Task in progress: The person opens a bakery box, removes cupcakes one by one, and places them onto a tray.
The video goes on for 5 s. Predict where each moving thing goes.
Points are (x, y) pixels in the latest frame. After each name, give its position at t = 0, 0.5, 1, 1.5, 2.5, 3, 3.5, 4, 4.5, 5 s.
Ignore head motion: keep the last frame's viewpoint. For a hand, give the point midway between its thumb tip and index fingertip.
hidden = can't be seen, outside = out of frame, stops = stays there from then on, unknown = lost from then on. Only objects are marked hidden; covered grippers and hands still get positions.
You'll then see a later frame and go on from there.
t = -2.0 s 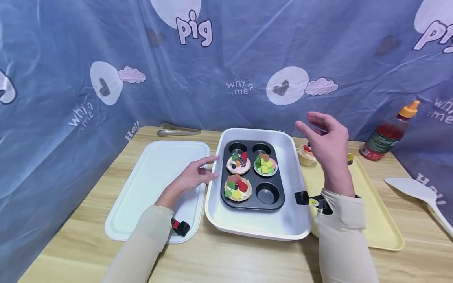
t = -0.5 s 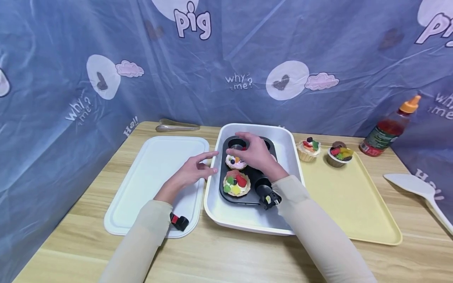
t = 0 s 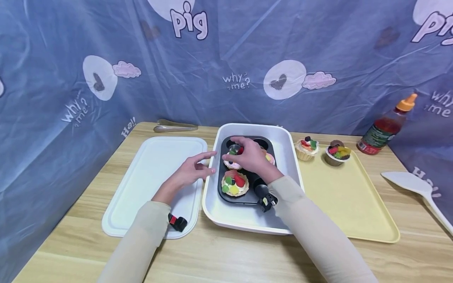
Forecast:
right hand: (231, 148) (230, 153) (231, 156) (231, 157) (231, 157) (231, 158) (231, 158) (230, 159) (229, 158) (232, 152)

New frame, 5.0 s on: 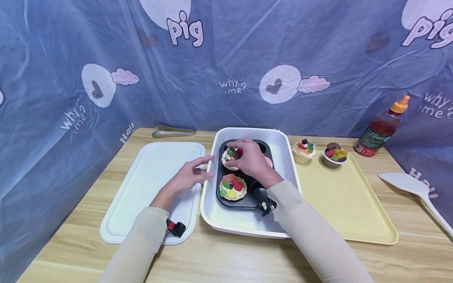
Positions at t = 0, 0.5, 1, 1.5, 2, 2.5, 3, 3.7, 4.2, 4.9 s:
pink-frosted fruit cupcake: (232, 157) (243, 152) (249, 150) (253, 152) (258, 152) (281, 146) (310, 146) (318, 153) (313, 164) (311, 171)
right hand: (230, 155) (240, 148) (248, 145) (252, 146) (255, 146) (281, 140) (310, 137) (318, 150) (314, 159) (311, 167)

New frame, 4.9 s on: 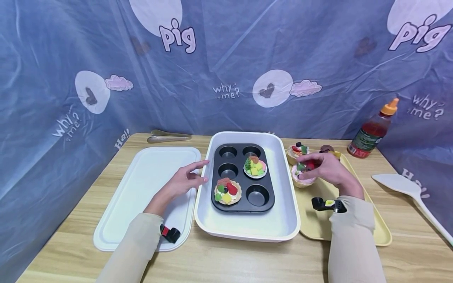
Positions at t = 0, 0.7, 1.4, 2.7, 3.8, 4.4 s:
right hand: (305, 170) (305, 169) (306, 165) (267, 148) (260, 161) (260, 163)

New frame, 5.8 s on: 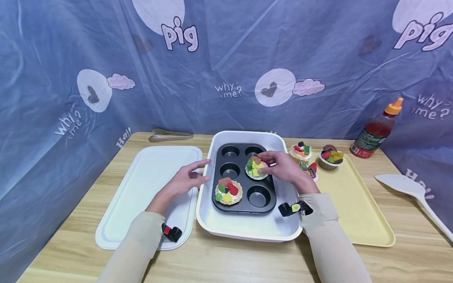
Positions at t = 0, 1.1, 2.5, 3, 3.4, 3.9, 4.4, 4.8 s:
cupcake with green and yellow topping: (257, 167) (257, 169) (257, 168) (257, 166) (262, 161) (285, 154) (334, 157) (349, 167)
right hand: (262, 164) (262, 165) (261, 165) (262, 163) (270, 157) (294, 148) (349, 151) (365, 162)

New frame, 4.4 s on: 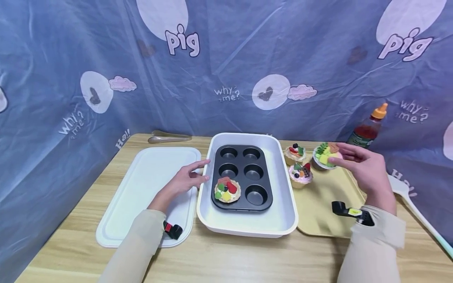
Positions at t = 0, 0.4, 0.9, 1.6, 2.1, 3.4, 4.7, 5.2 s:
cupcake with green and yellow topping: (326, 156) (340, 165) (334, 173) (330, 179) stops
right hand: (340, 151) (354, 161) (346, 170) (340, 175) (340, 174) (313, 141) (239, 168) (234, 180)

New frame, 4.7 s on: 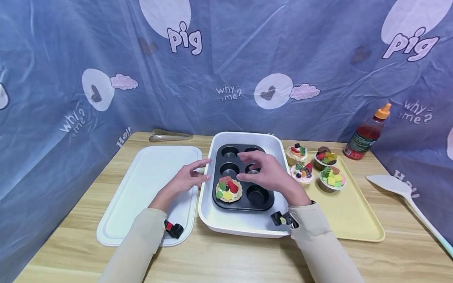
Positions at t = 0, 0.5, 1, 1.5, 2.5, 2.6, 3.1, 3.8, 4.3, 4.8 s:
cream-frosted cupcake with strawberry and mixed fruit: (229, 189) (229, 189) (228, 189) (228, 190) (228, 190) (228, 190) (228, 191) (227, 193) (232, 182) (237, 180)
right hand: (242, 168) (236, 180) (231, 187) (229, 187) (229, 190) (229, 191) (228, 192) (227, 194) (234, 183) (241, 180)

